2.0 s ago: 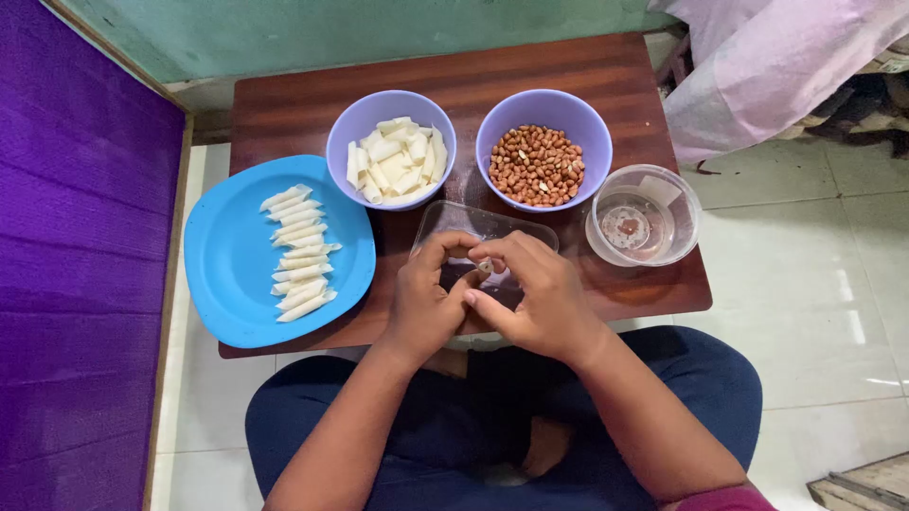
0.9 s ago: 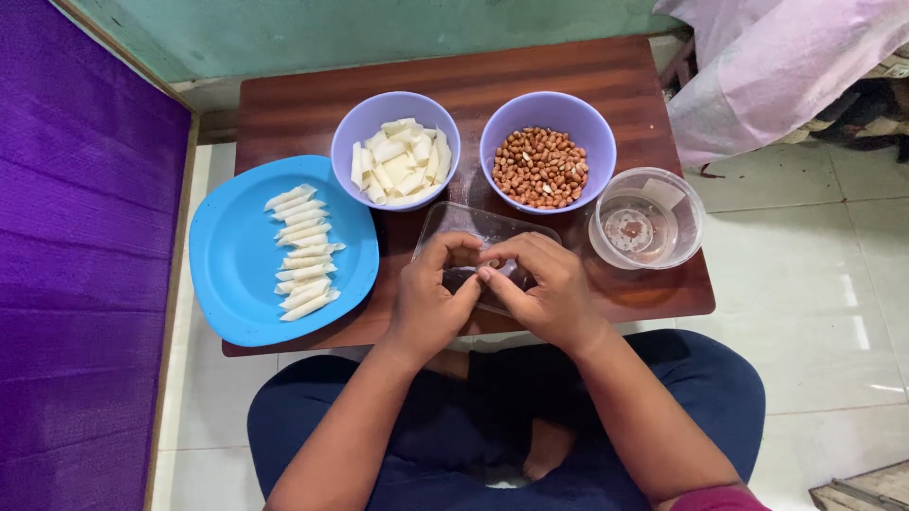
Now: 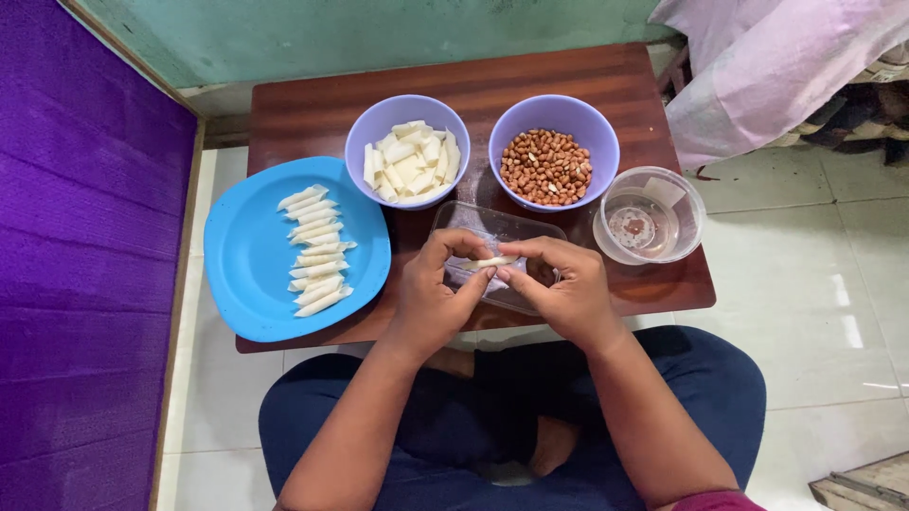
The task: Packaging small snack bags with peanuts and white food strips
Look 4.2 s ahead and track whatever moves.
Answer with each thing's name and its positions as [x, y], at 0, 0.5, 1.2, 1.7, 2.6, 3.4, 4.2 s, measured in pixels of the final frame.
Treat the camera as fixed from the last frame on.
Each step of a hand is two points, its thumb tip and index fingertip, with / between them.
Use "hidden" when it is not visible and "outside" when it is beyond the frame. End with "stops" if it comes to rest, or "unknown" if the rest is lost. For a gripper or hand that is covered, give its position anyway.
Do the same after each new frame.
small white rolled food strip: [491, 261] [480, 268] [475, 271] [475, 267] [477, 272] [483, 274] [484, 278]
left hand: [491, 268]/[482, 246] [482, 281]/[475, 247] [490, 280]/[467, 235] [489, 279]/[460, 226] [498, 285]/[474, 233] [498, 283]/[478, 233] [498, 286]/[486, 238]
right hand: [499, 265]/[498, 247] [496, 272]/[498, 259] [493, 277]/[493, 272] [493, 277]/[493, 272] [498, 271]/[496, 280] [498, 276]/[496, 268] [501, 282]/[503, 276]

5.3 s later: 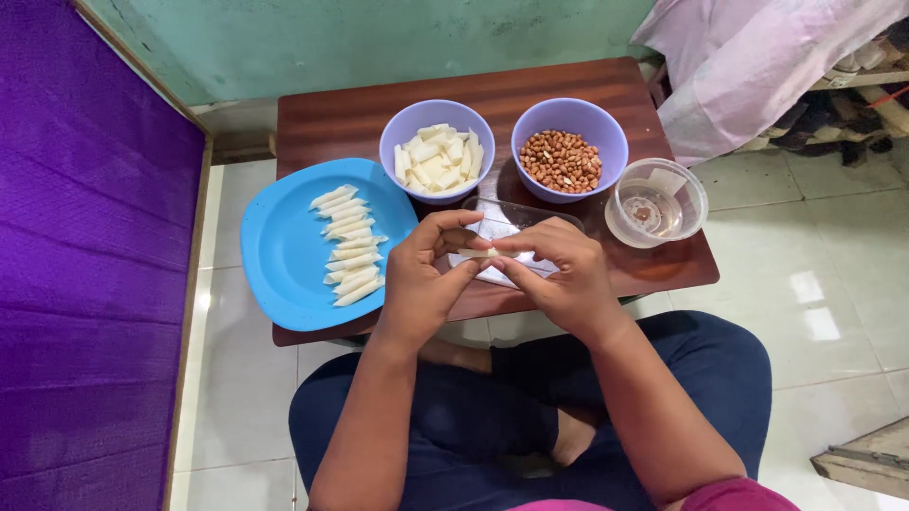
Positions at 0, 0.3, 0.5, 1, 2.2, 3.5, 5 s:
small white rolled food strip: [480, 253] [444, 250] [425, 247] [459, 242] [491, 239] stops
left hand: [491, 263]/[482, 215] [454, 259]/[454, 219] [434, 271]/[421, 208] [472, 253]/[452, 216] [490, 241]/[467, 208] [489, 240]/[477, 217] [489, 246]/[478, 208]
right hand: [496, 258]/[493, 247] [459, 255]/[462, 247] [441, 249]/[442, 244] [463, 250]/[469, 240] [504, 252]/[501, 242] [489, 244]/[490, 232] [486, 256]/[489, 234]

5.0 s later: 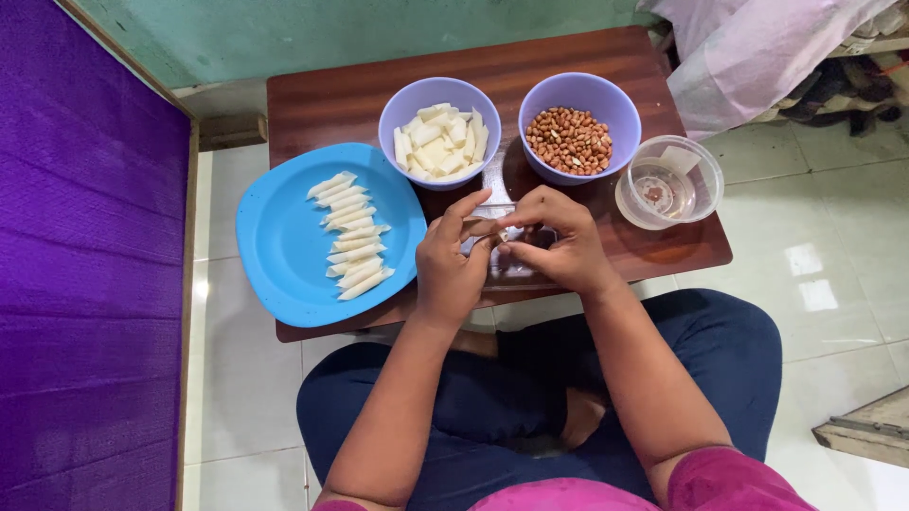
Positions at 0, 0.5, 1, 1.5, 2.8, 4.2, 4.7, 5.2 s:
small white rolled food strip: [501, 234] [502, 234] [507, 234] [513, 235] [521, 233] [528, 238] [528, 237] [537, 243]
left hand: [498, 234]/[488, 194] [497, 237]/[492, 186] [503, 237]/[496, 188] [514, 240]/[500, 189] [527, 241]/[520, 208] [524, 246]/[526, 237] [532, 242]/[530, 229] [529, 246]/[532, 231]
right hand: [496, 245]/[499, 221] [499, 239]/[501, 231] [568, 204]/[568, 197] [537, 230]/[541, 214] [538, 228]/[536, 222] [538, 233]/[537, 226] [539, 232]/[540, 226] [541, 242]/[543, 236]

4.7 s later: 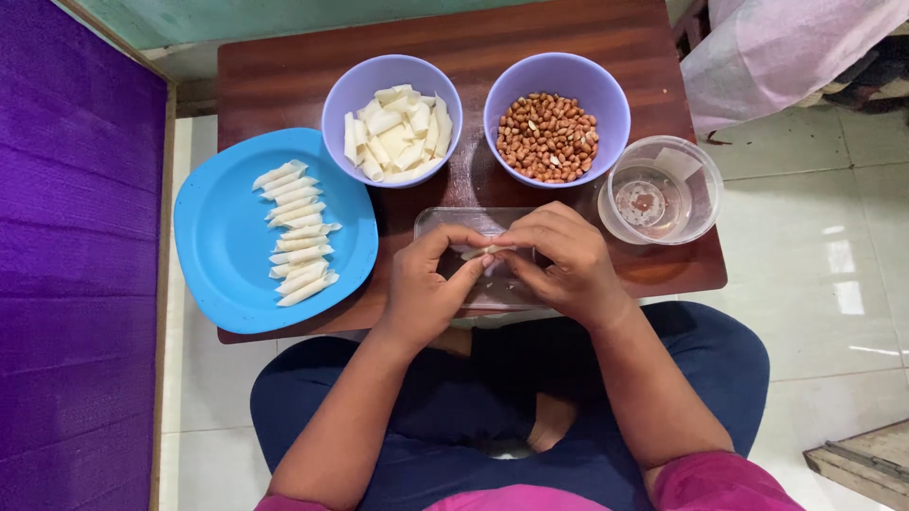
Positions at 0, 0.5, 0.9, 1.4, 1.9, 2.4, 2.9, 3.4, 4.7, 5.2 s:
right hand: [494, 247]/[494, 241] [495, 259]/[496, 254] [490, 263]/[496, 256] [494, 267]/[496, 269] [490, 264]/[493, 258] [495, 257]/[499, 256] [497, 247]/[505, 245] [494, 249]/[502, 246] [496, 250]/[499, 249] [494, 252]/[494, 246]

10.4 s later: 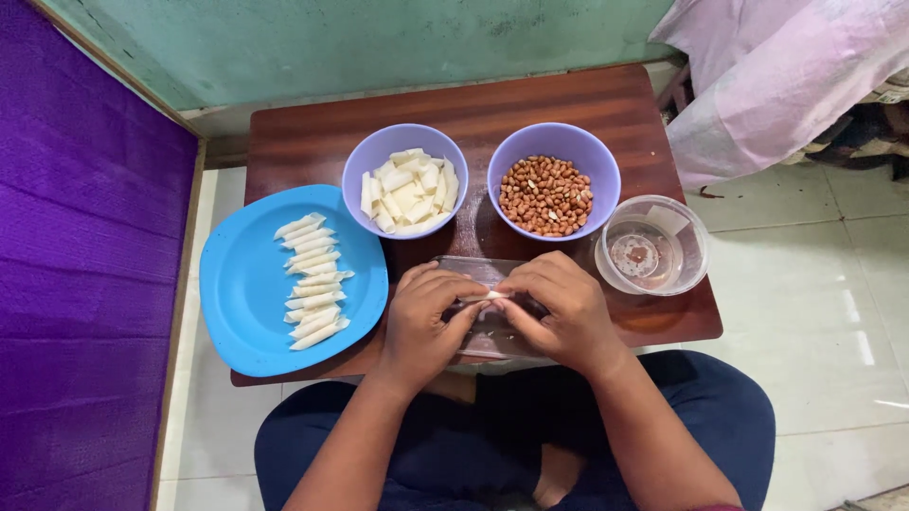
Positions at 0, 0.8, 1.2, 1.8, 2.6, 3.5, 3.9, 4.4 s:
left hand: [487, 302]/[486, 293] [490, 302]/[491, 288] [487, 302]/[487, 289] [488, 305]/[490, 296] [489, 311]/[487, 301] [483, 307]/[487, 298] [482, 304]/[485, 297] [468, 309]/[485, 299]

